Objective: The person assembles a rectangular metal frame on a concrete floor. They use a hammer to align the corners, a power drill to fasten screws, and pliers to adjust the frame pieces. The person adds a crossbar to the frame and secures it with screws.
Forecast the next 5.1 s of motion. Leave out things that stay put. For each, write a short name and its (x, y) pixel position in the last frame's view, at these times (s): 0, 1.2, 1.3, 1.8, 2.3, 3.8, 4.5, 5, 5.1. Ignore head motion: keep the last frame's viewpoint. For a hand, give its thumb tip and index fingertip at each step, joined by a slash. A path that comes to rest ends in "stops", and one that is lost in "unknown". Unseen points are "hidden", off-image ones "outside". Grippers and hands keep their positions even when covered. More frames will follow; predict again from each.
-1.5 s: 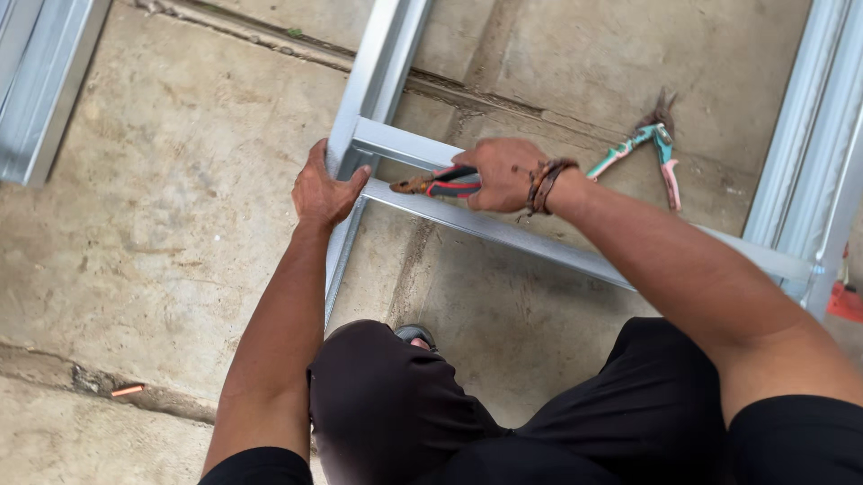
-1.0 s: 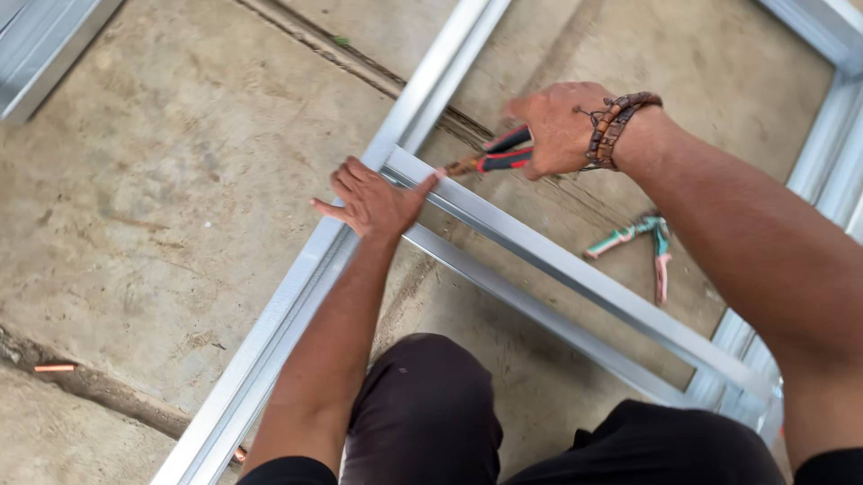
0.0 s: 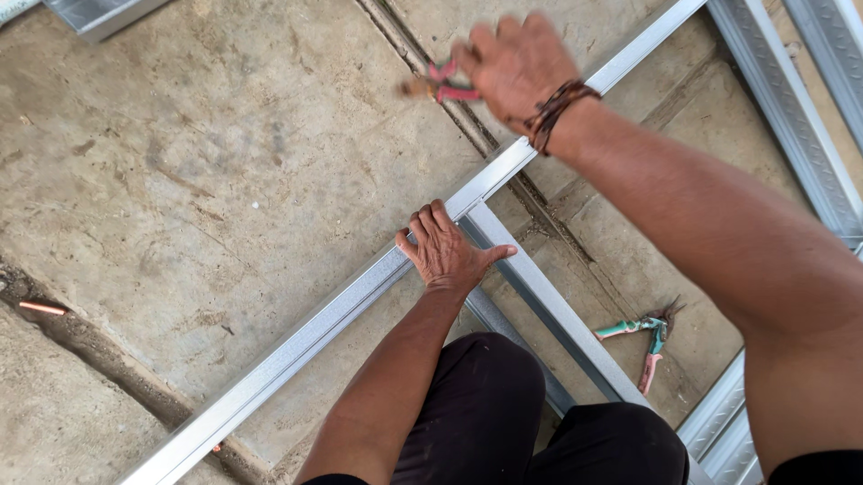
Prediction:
pliers with red and black handles: (445, 84) (486, 146) (484, 122) (465, 170) (524, 230) (460, 186) (565, 157) (568, 261) (579, 268)
left hand: (517, 255)/(437, 204) (512, 251)/(435, 203) (510, 250)/(435, 202) (513, 252)/(437, 202) (516, 259)/(421, 204) (522, 252)/(431, 211) (520, 256)/(430, 211) (475, 251)/(399, 200) (459, 245)/(394, 184)
right hand: (479, 83)/(469, 54) (534, 141)/(509, 120) (537, 116)/(513, 93) (512, 172)/(490, 143) (570, 257)/(546, 207) (489, 170)/(473, 157) (569, 204)/(593, 160) (550, 269)/(570, 258) (537, 268)/(551, 246)

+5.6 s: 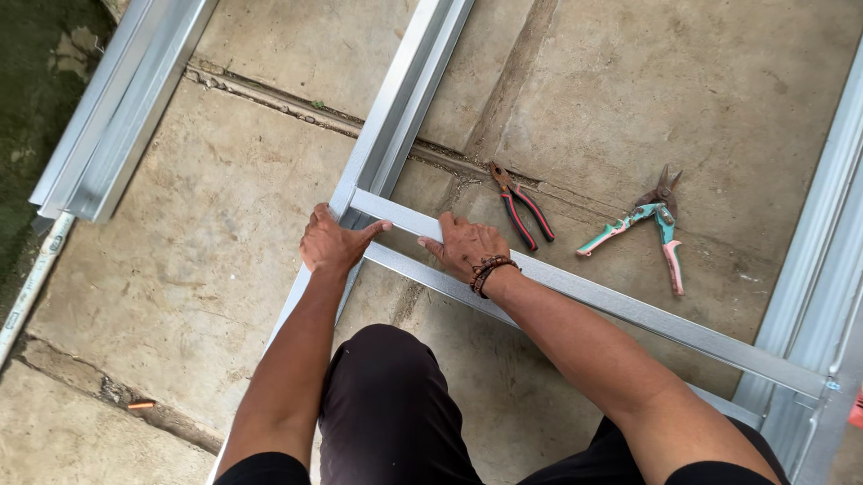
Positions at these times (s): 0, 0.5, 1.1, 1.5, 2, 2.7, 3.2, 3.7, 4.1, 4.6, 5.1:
pliers with red and black handles: (518, 203) (518, 203) (518, 203) (516, 186) (400, 245) (388, 219) (415, 212) (320, 172) (338, 176) (298, 140) (305, 162)
left hand: (392, 229)/(321, 210) (392, 230)/(329, 221) (394, 229)/(332, 218) (374, 201)/(341, 218) (376, 196)/(349, 219) (378, 193)/(352, 218) (399, 213)/(346, 213) (412, 216)/(352, 212) stops
right hand: (420, 239)/(449, 231) (420, 241)/(450, 240) (451, 199)/(476, 196) (514, 211)/(535, 186) (426, 241)/(411, 220) (416, 230)/(415, 206) (447, 223)/(425, 201) (350, 170)/(349, 157) (367, 167)/(366, 157) (354, 161)/(326, 133) (344, 167)/(351, 156)

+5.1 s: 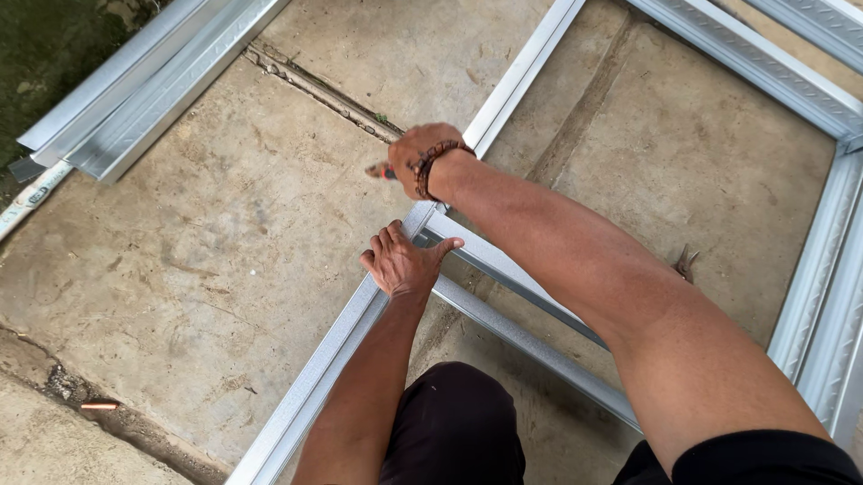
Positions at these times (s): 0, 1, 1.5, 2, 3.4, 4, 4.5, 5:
pliers with red and black handles: (386, 171) (581, 265) (590, 267) stops
red corded power drill: hidden outside outside outside (695, 256) (497, 170) (480, 149) (482, 150)
left hand: (466, 246)/(398, 229) (426, 239)/(357, 217) (407, 219)/(341, 205) unknown
right hand: (419, 185)/(424, 175) (589, 283)/(590, 254) outside (772, 480)/(799, 441) (740, 320)/(746, 273) (537, 198)/(554, 178) (519, 170)/(543, 156) (522, 169)/(545, 154)

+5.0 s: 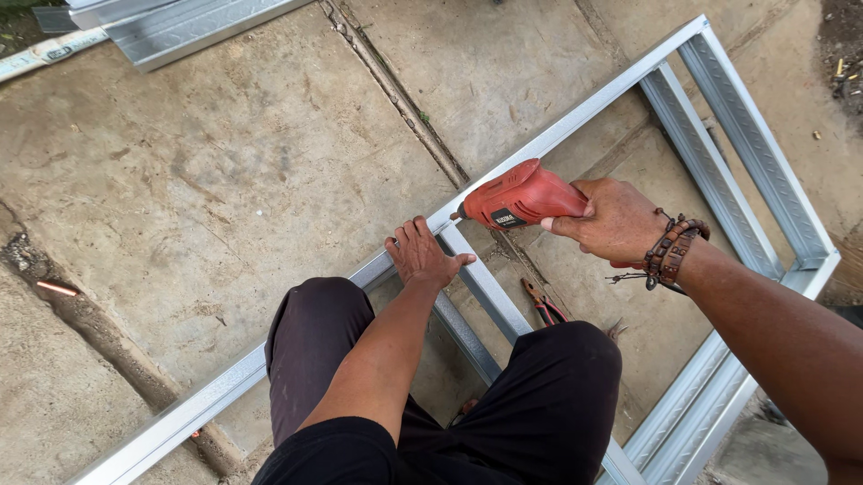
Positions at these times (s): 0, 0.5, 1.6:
red corded power drill: (520, 198) (515, 194) (501, 197)

